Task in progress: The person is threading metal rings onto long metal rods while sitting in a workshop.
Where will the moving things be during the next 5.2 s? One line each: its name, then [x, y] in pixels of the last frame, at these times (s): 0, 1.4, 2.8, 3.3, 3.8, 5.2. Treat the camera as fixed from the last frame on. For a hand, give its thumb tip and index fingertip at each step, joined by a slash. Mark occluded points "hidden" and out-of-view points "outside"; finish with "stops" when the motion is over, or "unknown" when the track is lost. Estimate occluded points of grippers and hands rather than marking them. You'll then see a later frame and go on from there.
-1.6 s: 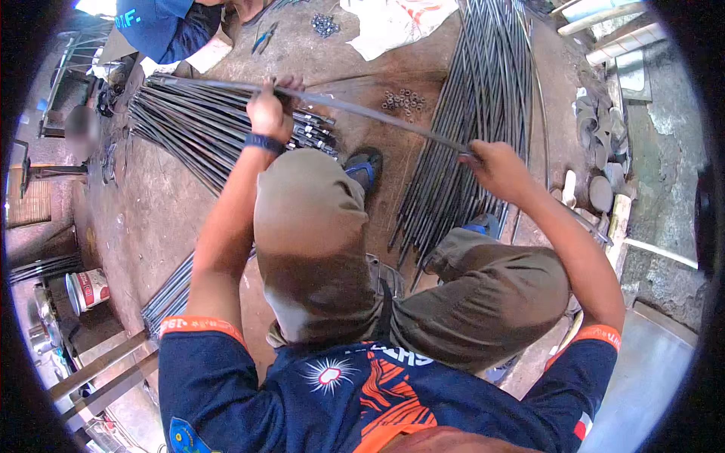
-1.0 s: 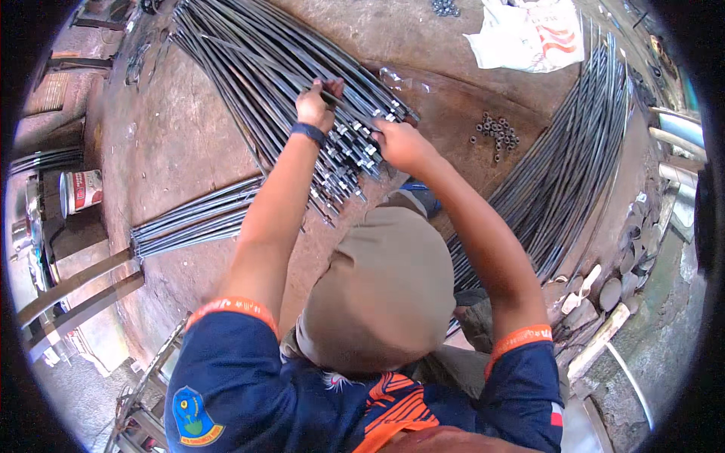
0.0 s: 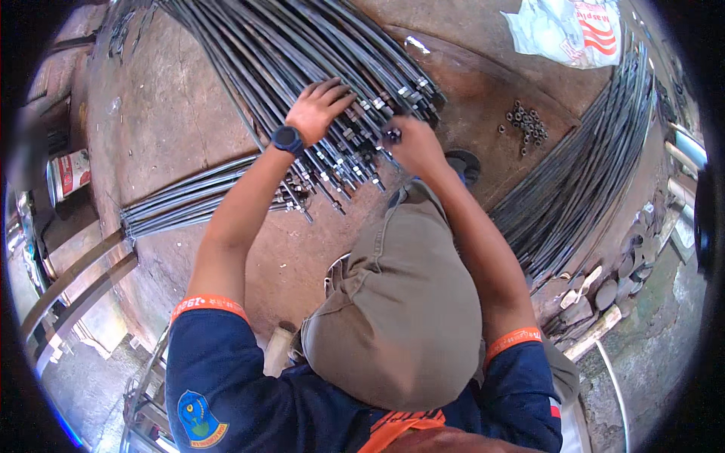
long dark threaded metal rod: hidden hidden [485, 259] [477, 249] [474, 256] [504, 277]
small metal ring nut: hidden hidden hidden hidden [531, 146] [555, 221]
left hand: [332, 111]/[355, 93] [587, 135]/[595, 125] [511, 223]/[502, 217] [509, 160]/[517, 151] [530, 155]/[529, 150] [560, 219]/[557, 217]
right hand: [388, 140]/[388, 126] [522, 238]/[523, 237] [506, 235]/[500, 234] [478, 249]/[470, 244] [479, 254]/[467, 255] [502, 276]/[495, 269]

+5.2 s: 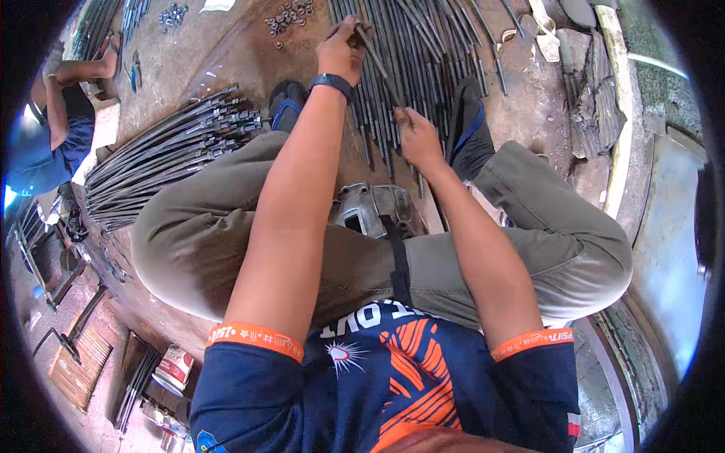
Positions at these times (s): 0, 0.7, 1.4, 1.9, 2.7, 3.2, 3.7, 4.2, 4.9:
long dark threaded metal rod: [402, 111] [401, 109] [404, 111] [398, 112] [398, 110] [398, 112] [398, 120] [409, 82] [403, 86]
small metal ring nut: [357, 27] [354, 26] [358, 25] [349, 26] [346, 29] [347, 28] [345, 28] [363, 11] [362, 15]
left hand: [351, 22]/[356, 23] [343, 19]/[356, 23] [352, 16]/[356, 21] [347, 15]/[355, 19] [336, 23]/[341, 23] [340, 24]/[344, 24] [338, 12]/[349, 11] outside [363, 9]/[366, 6]
right hand: [399, 112]/[400, 115] [404, 122]/[400, 115] [399, 114]/[400, 114] [394, 113]/[398, 119] [395, 112]/[400, 118] [392, 111]/[398, 119] [378, 111]/[397, 130] [389, 64]/[396, 86] [385, 60]/[389, 76]

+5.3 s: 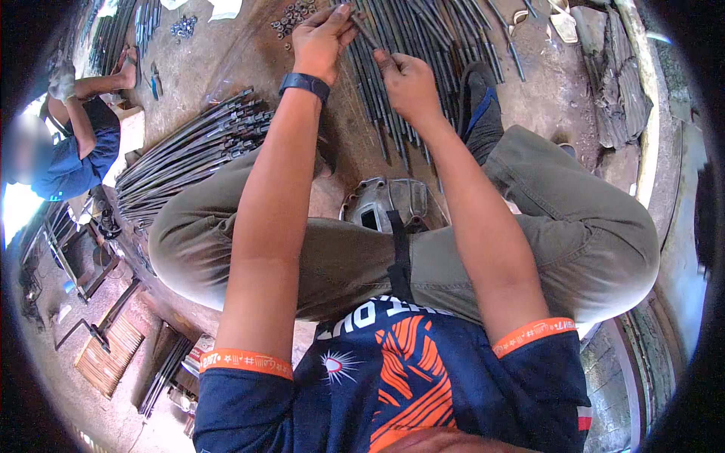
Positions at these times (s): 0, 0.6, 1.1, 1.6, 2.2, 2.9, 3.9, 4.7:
small metal ring nut: [350, 14] [360, 16] hidden hidden hidden [354, 6] [362, 11] [362, 5]
left hand: [342, 7]/[351, 9] [357, 8]/[360, 16] outside/[349, 10] [375, 8]/[366, 11] [382, 0]/[360, 11] outside/[359, 1] [360, 2]/[368, 9] outside/[367, 3]
right hand: [381, 56]/[391, 70] [385, 58]/[394, 69] [385, 57]/[396, 71] [388, 52]/[397, 70] [393, 46]/[401, 78] [383, 53]/[394, 67] [384, 52]/[395, 67] [392, 47]/[400, 63]

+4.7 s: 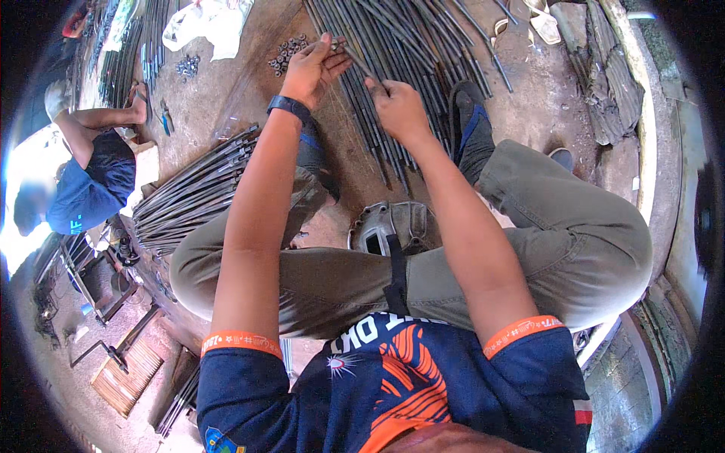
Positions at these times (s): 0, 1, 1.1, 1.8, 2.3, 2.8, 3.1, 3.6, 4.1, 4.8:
left hand: [326, 36]/[342, 41] [339, 40]/[352, 39] [340, 41]/[351, 39] [336, 41]/[346, 41] [332, 38]/[336, 42] [339, 43]/[340, 47] [341, 43]/[346, 43] [333, 41]/[343, 43] [294, 92]/[295, 96] [396, 118]/[422, 128]
right hand: [369, 82]/[380, 95] [371, 88]/[382, 96] [371, 90]/[381, 96] [372, 87]/[381, 95] [367, 84]/[377, 100] [370, 82]/[383, 96] [372, 87]/[381, 97] [367, 84]/[374, 100] [366, 90]/[378, 103] [364, 46]/[371, 52]

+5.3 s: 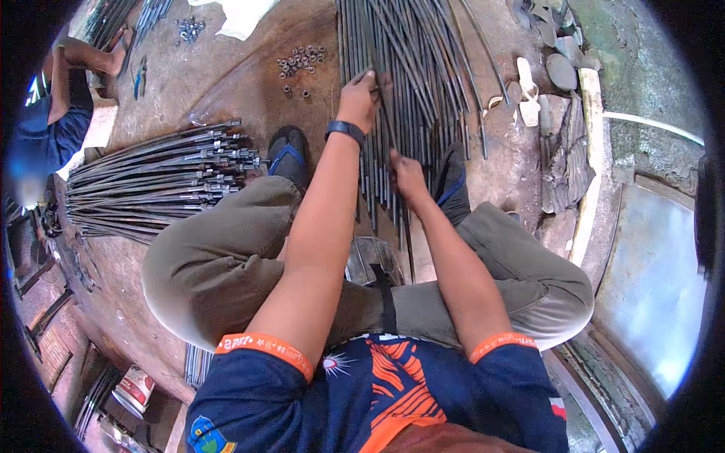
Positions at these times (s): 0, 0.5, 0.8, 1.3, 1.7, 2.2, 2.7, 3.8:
long dark threaded metal rod: [392, 153] [414, 120] [402, 163] [396, 150] [387, 151] [395, 149] [395, 149] [404, 152]
small metal ring nut: hidden [412, 273] [403, 263] [402, 228] [391, 227] hidden hidden [406, 227]
left hand: [364, 73]/[378, 74] [410, 157]/[414, 168] [403, 98]/[401, 113] [382, 176]/[393, 186] [394, 219]/[390, 217] [369, 203]/[366, 206] [399, 217]/[380, 206] [397, 221]/[390, 213]
right hand: [390, 153]/[390, 172] [412, 76]/[408, 75] [410, 182]/[401, 192] [398, 128]/[390, 142] [386, 126]/[379, 141] [391, 121]/[384, 136] [394, 120]/[385, 135] [399, 122]/[391, 137]

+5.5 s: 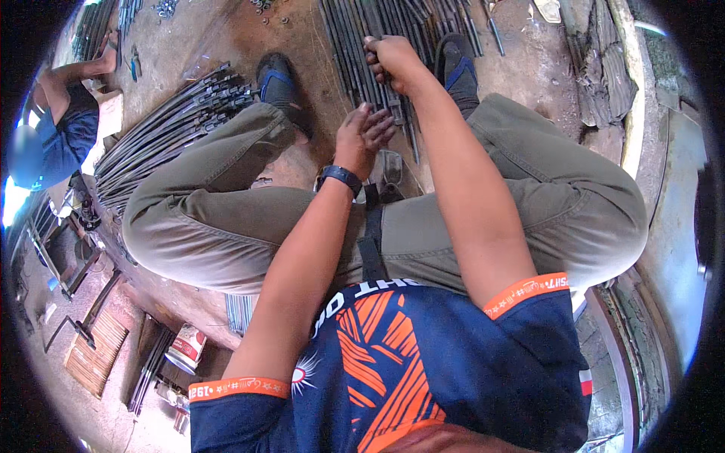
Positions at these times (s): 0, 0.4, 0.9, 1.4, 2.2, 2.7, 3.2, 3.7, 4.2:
left hand: [380, 110]/[379, 108] [375, 108]/[370, 106] [394, 116]/[385, 103] [385, 111]/[381, 104] [372, 102]/[378, 101] [401, 112]/[396, 102] [405, 123]/[404, 111] [398, 112]/[391, 103] [405, 119]/[393, 100]

